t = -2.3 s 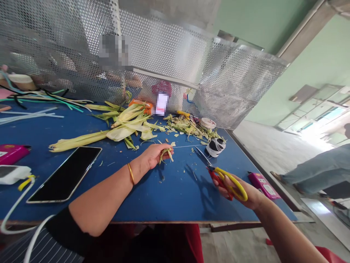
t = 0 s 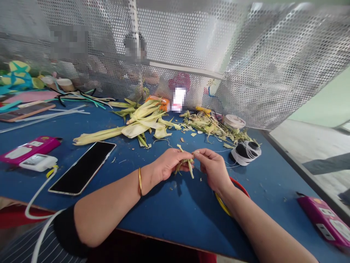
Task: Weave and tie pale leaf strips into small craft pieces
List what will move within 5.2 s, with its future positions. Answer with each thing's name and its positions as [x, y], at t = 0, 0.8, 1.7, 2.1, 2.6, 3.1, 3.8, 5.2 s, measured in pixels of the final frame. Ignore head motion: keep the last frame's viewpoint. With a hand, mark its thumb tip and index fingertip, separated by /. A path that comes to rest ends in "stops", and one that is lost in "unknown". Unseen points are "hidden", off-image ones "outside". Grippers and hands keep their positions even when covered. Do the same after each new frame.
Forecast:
small woven pale leaf craft piece: [186, 160] [186, 155] [190, 167] [193, 164] [191, 153] [189, 153] [193, 157] [192, 158]
left hand: [195, 156]/[194, 160] [192, 151]/[190, 154] [197, 165]/[195, 168] [198, 167]/[199, 169] [194, 152]/[195, 153] [193, 153]/[195, 154] [199, 155]/[196, 156] [194, 155]/[193, 156]
right hand: [193, 152]/[194, 155] [196, 153]/[195, 158] [197, 155]/[195, 162] [195, 156]/[196, 163] [193, 157]/[198, 166] [199, 157]/[194, 160] [200, 151]/[199, 160] [205, 148]/[203, 150]

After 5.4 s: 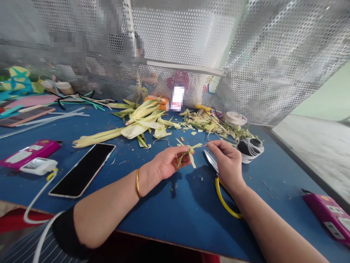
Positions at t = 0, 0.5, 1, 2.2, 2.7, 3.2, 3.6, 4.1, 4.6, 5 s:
small woven pale leaf craft piece: [190, 151] [195, 167] [196, 172] [191, 146] [196, 156] [197, 153] [190, 144] [194, 154] stops
left hand: [191, 148]/[190, 149] [199, 165]/[197, 165] [199, 170]/[198, 170] [189, 147]/[192, 148] [193, 160]/[194, 161] [198, 155]/[197, 155] [188, 146]/[190, 146] [192, 156]/[194, 157] [193, 153]/[195, 153] [189, 149]/[192, 151]
right hand: [209, 144]/[207, 147] [203, 146]/[202, 150] [205, 147]/[204, 153] [193, 158]/[195, 166] [202, 151]/[200, 157] [195, 155]/[197, 160] [199, 155]/[197, 162] [202, 153]/[200, 161] [196, 154]/[196, 159] [198, 155]/[198, 162]

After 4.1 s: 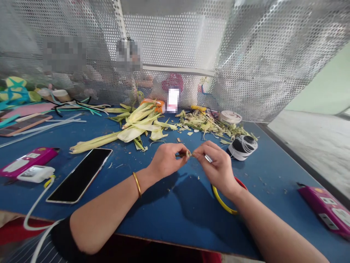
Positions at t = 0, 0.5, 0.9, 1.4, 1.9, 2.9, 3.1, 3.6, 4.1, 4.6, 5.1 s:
small woven pale leaf craft piece: [189, 154] [190, 152] [188, 152] [191, 160] [194, 172] [182, 174] [183, 176] stops
left hand: [188, 156]/[190, 157] [188, 153]/[190, 153] [184, 150]/[187, 151] [186, 158]/[183, 162] [183, 170]/[182, 172] [184, 165]/[180, 168] [187, 165]/[184, 169] [187, 169]/[188, 167] [189, 169]/[186, 169] [189, 164]/[187, 167] [189, 164]/[186, 163]
right hand: [196, 153]/[194, 161] [191, 154]/[192, 159] [192, 155]/[193, 162] [193, 156]/[193, 161] [191, 167]/[188, 169] [193, 172]/[191, 179] [193, 173]/[192, 179] [188, 166]/[191, 173] [189, 155]/[188, 158] [190, 165]/[189, 168] [191, 173]/[189, 173]

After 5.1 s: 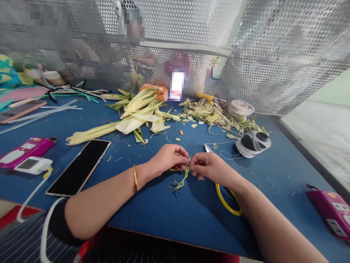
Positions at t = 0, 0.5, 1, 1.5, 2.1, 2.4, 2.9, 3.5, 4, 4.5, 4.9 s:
left hand: [191, 161]/[189, 159] [192, 162]/[189, 160] [185, 160]/[188, 160] [187, 157]/[184, 159] [190, 156]/[188, 159] [190, 157]/[189, 160] [191, 157]/[188, 161] [188, 158]/[185, 164] [185, 163]/[181, 162] [186, 157]/[182, 157] [186, 158]/[184, 156]
right hand: [193, 170]/[191, 170] [192, 160]/[191, 162] [191, 160]/[187, 159] [190, 160]/[187, 159] [190, 160]/[188, 156] [191, 160]/[189, 160] [194, 160]/[193, 158] [198, 165]/[198, 168] [203, 164]/[201, 168] [190, 156]/[192, 160] [189, 154]/[191, 160]

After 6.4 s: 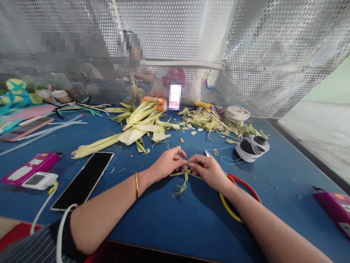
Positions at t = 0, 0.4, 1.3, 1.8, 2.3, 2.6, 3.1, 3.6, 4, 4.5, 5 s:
left hand: [189, 162]/[186, 159] [192, 162]/[187, 160] [189, 165]/[190, 165] [193, 166]/[189, 167] [191, 164]/[189, 165] [190, 163]/[188, 163] [189, 165]/[188, 163] [184, 161]/[188, 162] [181, 160]/[186, 159] [185, 161]/[190, 160] [186, 160]/[190, 159]
right hand: [188, 163]/[188, 169] [191, 159]/[191, 166] [191, 158]/[192, 157] [194, 156]/[192, 147] [193, 164]/[191, 168] [192, 164]/[193, 168] [196, 162]/[192, 154] [193, 163]/[189, 159] [193, 164]/[186, 160] [191, 163]/[186, 162] [189, 163]/[187, 162]

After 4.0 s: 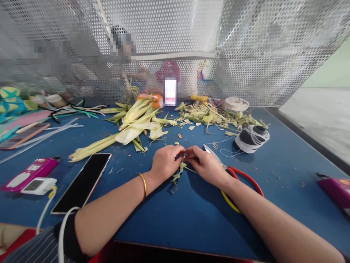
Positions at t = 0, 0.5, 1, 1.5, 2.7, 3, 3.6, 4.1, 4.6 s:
small woven pale leaf craft piece: [181, 167] [185, 169] [189, 171] [189, 170] [179, 164] [182, 160] [181, 168] [177, 169] [184, 158]
left hand: [179, 156]/[184, 155] [183, 157]/[188, 155] [184, 156]/[188, 154] [186, 154]/[190, 157] [175, 155]/[177, 157] [180, 151]/[178, 155] [184, 153]/[180, 160] [184, 151]/[183, 157] [182, 143]/[181, 146]
right hand: [191, 160]/[184, 156] [189, 158]/[185, 158] [187, 159]/[186, 157] [191, 155]/[191, 158] [187, 160]/[190, 165] [187, 154]/[191, 160] [185, 160]/[191, 165] [184, 162]/[190, 167] [193, 151]/[196, 155]

